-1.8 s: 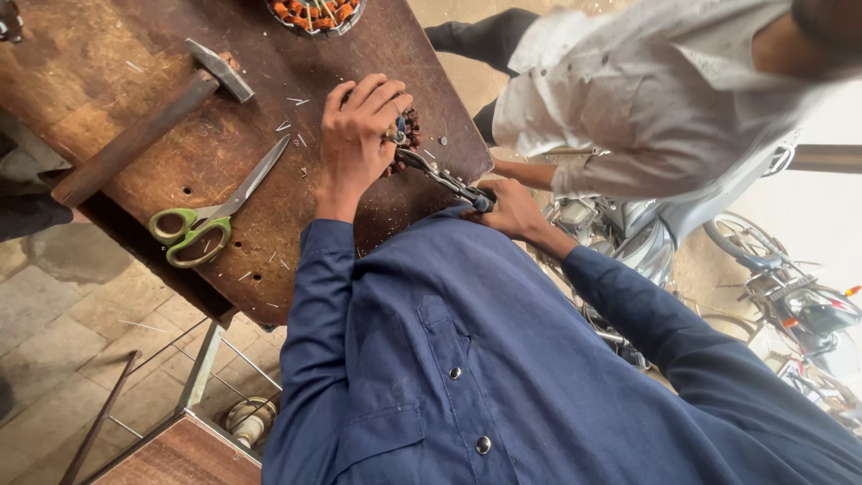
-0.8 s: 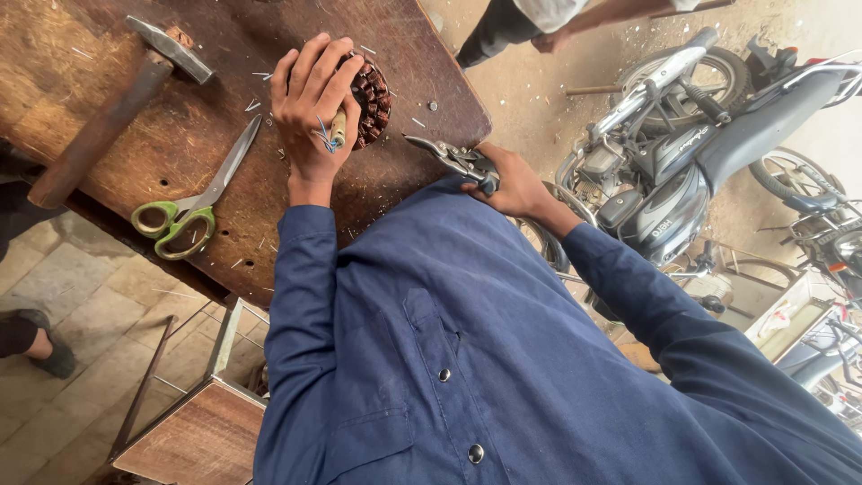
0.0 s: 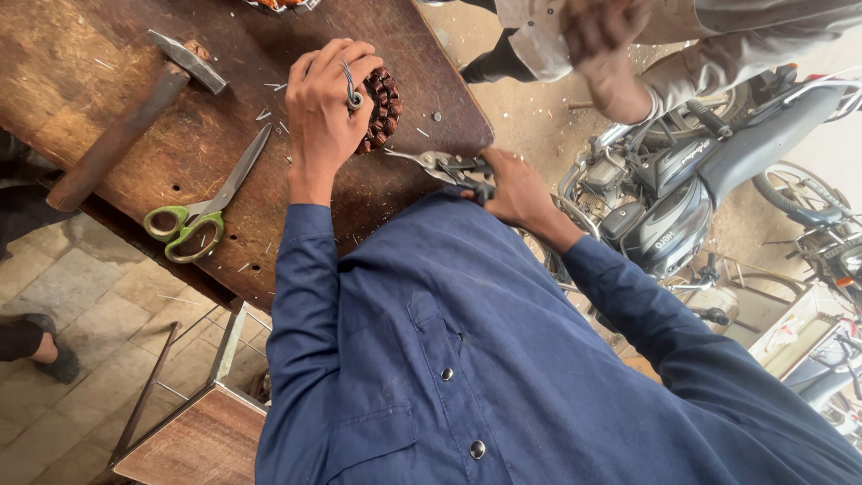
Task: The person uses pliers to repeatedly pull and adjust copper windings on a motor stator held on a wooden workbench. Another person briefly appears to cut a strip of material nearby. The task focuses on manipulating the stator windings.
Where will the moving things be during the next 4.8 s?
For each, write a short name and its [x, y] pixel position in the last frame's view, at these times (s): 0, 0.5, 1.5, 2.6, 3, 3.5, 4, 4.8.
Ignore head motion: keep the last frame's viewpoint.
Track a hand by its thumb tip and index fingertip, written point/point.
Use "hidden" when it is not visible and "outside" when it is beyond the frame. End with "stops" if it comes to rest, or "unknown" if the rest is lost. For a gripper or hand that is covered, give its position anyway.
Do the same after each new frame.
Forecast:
stator with dark copper windings: [369, 109] [371, 106] [376, 106] [359, 126] [353, 122] [386, 124] [390, 134] [394, 132]
dark-handled metal pliers (snips): [446, 167] [439, 162] [455, 144] [427, 164] [426, 163] [451, 162] [454, 170] [463, 174]
left hand: [359, 87]/[374, 62] [360, 84]/[375, 59] [367, 96]/[389, 74] [361, 103]/[360, 71] [353, 104]/[361, 67] [380, 108]/[391, 77] [389, 121]/[396, 87] [386, 116]/[397, 85]
right hand: [460, 195]/[479, 161] [463, 191]/[485, 150] [468, 183]/[495, 182] [449, 205]/[473, 194] [453, 206]/[465, 180] [494, 201]/[494, 184] [487, 202]/[501, 194] [494, 207]/[497, 195]

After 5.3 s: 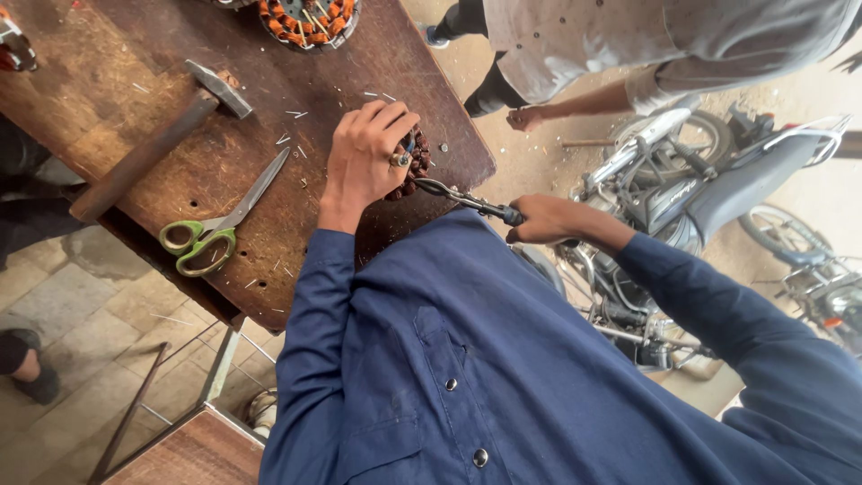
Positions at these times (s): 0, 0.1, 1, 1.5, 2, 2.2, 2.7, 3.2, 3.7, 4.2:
dark-handled metal pliers (snips): [471, 202] [467, 199] [462, 195] [463, 190] [455, 185] [457, 185] [479, 208] [477, 210] [469, 199] [468, 190]
left hand: [397, 143]/[411, 116] [399, 141]/[411, 116] [401, 142]/[414, 118] [400, 139]/[413, 116] [402, 137]/[414, 116] [403, 138]/[415, 115] [396, 125]/[415, 99] [395, 128]/[414, 103] [404, 129]/[422, 110] [404, 143]/[421, 112]
right hand: [509, 242]/[519, 229] [502, 238]/[513, 224] [496, 231]/[501, 219] [492, 221]/[508, 210] [486, 219]/[499, 211] [485, 219]/[490, 206] [489, 225]/[493, 206] [484, 228]/[493, 212] [483, 225]/[490, 208] [492, 227]/[504, 218]

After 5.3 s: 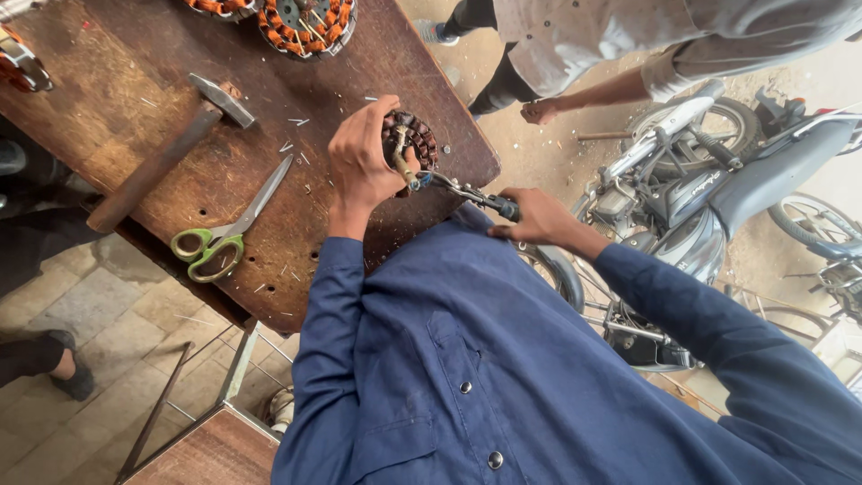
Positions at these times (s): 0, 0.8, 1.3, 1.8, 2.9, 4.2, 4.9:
stator with dark copper windings: [407, 148] [381, 147] [379, 151] [376, 148] [369, 150] [372, 141] [379, 134]
dark-handled metal pliers (snips): [473, 194] [453, 200] [466, 203] [449, 192] [442, 194] [460, 180] [455, 181]
left hand: [409, 138]/[394, 95] [388, 136]/[378, 100] [384, 135]/[370, 106] [380, 130]/[367, 104] [371, 139]/[358, 104] [378, 122]/[367, 87] [390, 131]/[396, 100]
right hand: [493, 234]/[502, 208] [480, 227]/[481, 221] [488, 231]/[496, 219] [481, 225]/[494, 219] [466, 226]/[487, 214] [471, 215]/[497, 204] [479, 223]/[489, 224]

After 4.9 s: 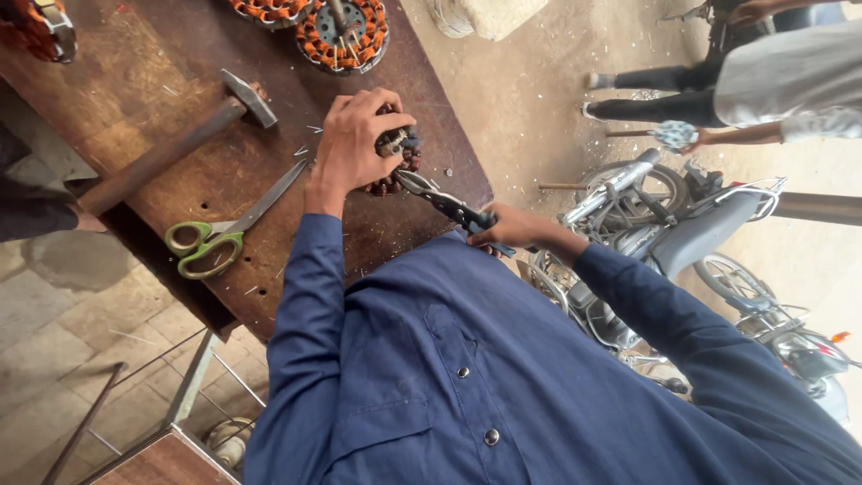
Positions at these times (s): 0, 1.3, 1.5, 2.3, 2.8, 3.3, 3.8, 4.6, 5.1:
stator with dark copper windings: [392, 151] [395, 158] [398, 159] [378, 173] [376, 168] [375, 173] [387, 163] [402, 162] [405, 163]
dark-handled metal pliers (snips): [448, 205] [450, 221] [444, 214] [416, 215] [413, 215] [429, 218] [431, 219] [446, 207] [444, 214]
left hand: [402, 149]/[413, 122] [404, 156]/[414, 125] [403, 156]/[415, 127] [379, 166]/[396, 145] [376, 163]/[393, 141] [374, 168]/[390, 142] [389, 157]/[405, 131] [410, 164]/[425, 128] [423, 163]/[431, 127]
right hand: [470, 245]/[477, 248] [462, 252]/[472, 248] [455, 254]/[461, 250] [439, 257]/[459, 262] [437, 256]/[446, 255] [462, 262]/[474, 251] [450, 266]/[462, 263] [467, 244]/[484, 240] [459, 251]/[472, 243]

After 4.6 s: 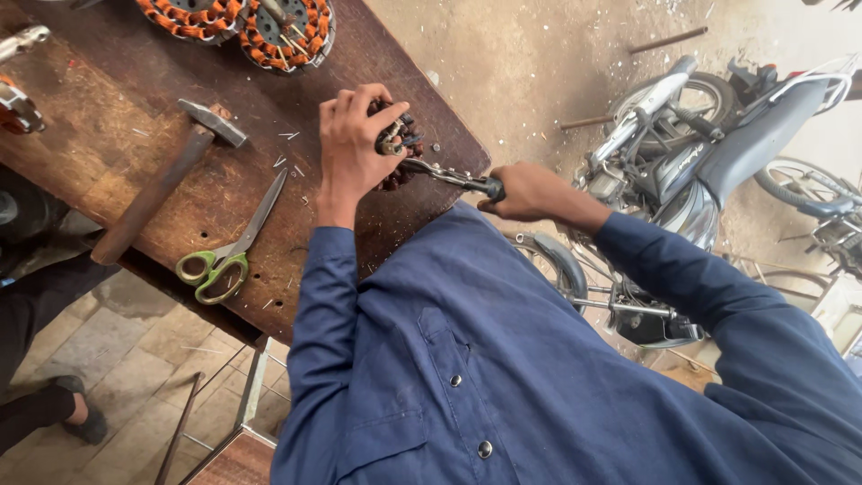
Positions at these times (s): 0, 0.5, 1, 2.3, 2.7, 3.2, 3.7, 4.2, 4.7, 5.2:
dark-handled metal pliers (snips): [454, 176] [453, 185] [474, 179] [457, 185] [445, 187] [452, 183] [447, 188] [432, 195] [424, 193] [428, 185]
left hand: [402, 143]/[407, 101] [414, 140]/[412, 99] [420, 137]/[418, 104] [406, 119]/[408, 99] [391, 119]/[396, 95] [396, 119]/[400, 93] [395, 118]/[400, 96] [389, 121]/[399, 100] [379, 127]/[385, 105] [382, 123]/[389, 102]
right hand: [482, 212]/[500, 203] [476, 221]/[489, 210] [482, 214]/[491, 193] [470, 224]/[488, 223] [469, 229]/[475, 199] [471, 217]/[497, 209] [468, 223]/[488, 228] [457, 226]/[463, 224] [453, 226]/[457, 223] [459, 223]/[475, 222]

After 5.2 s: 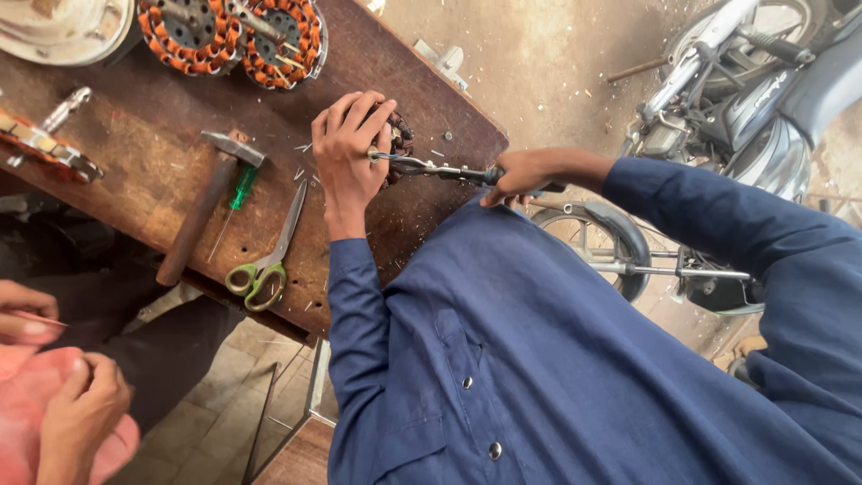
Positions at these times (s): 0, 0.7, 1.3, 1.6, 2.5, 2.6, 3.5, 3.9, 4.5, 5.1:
stator with dark copper windings: [388, 144] [383, 146] [388, 138] [381, 135] [373, 126] [372, 126] [379, 126] stops
dark-handled metal pliers (snips): [450, 172] [445, 176] [469, 173] [461, 177] [454, 167] [450, 170] [454, 171] [448, 173] [455, 176] [453, 161]
left hand: [386, 121]/[390, 99] [384, 116]/[387, 90] [393, 111]/[397, 87] [399, 118]/[375, 74] [379, 99]/[365, 64] [378, 100]/[365, 66] [387, 96]/[373, 67] [379, 101]/[365, 67] stops
right hand: [485, 207]/[503, 204] [477, 204]/[492, 197] [493, 203]/[507, 189] [491, 209]/[507, 205] [484, 202]/[503, 208] [478, 205]/[500, 209] [474, 207]/[497, 211] [476, 207]/[494, 201] [480, 211]/[491, 197] [482, 197]/[520, 185]

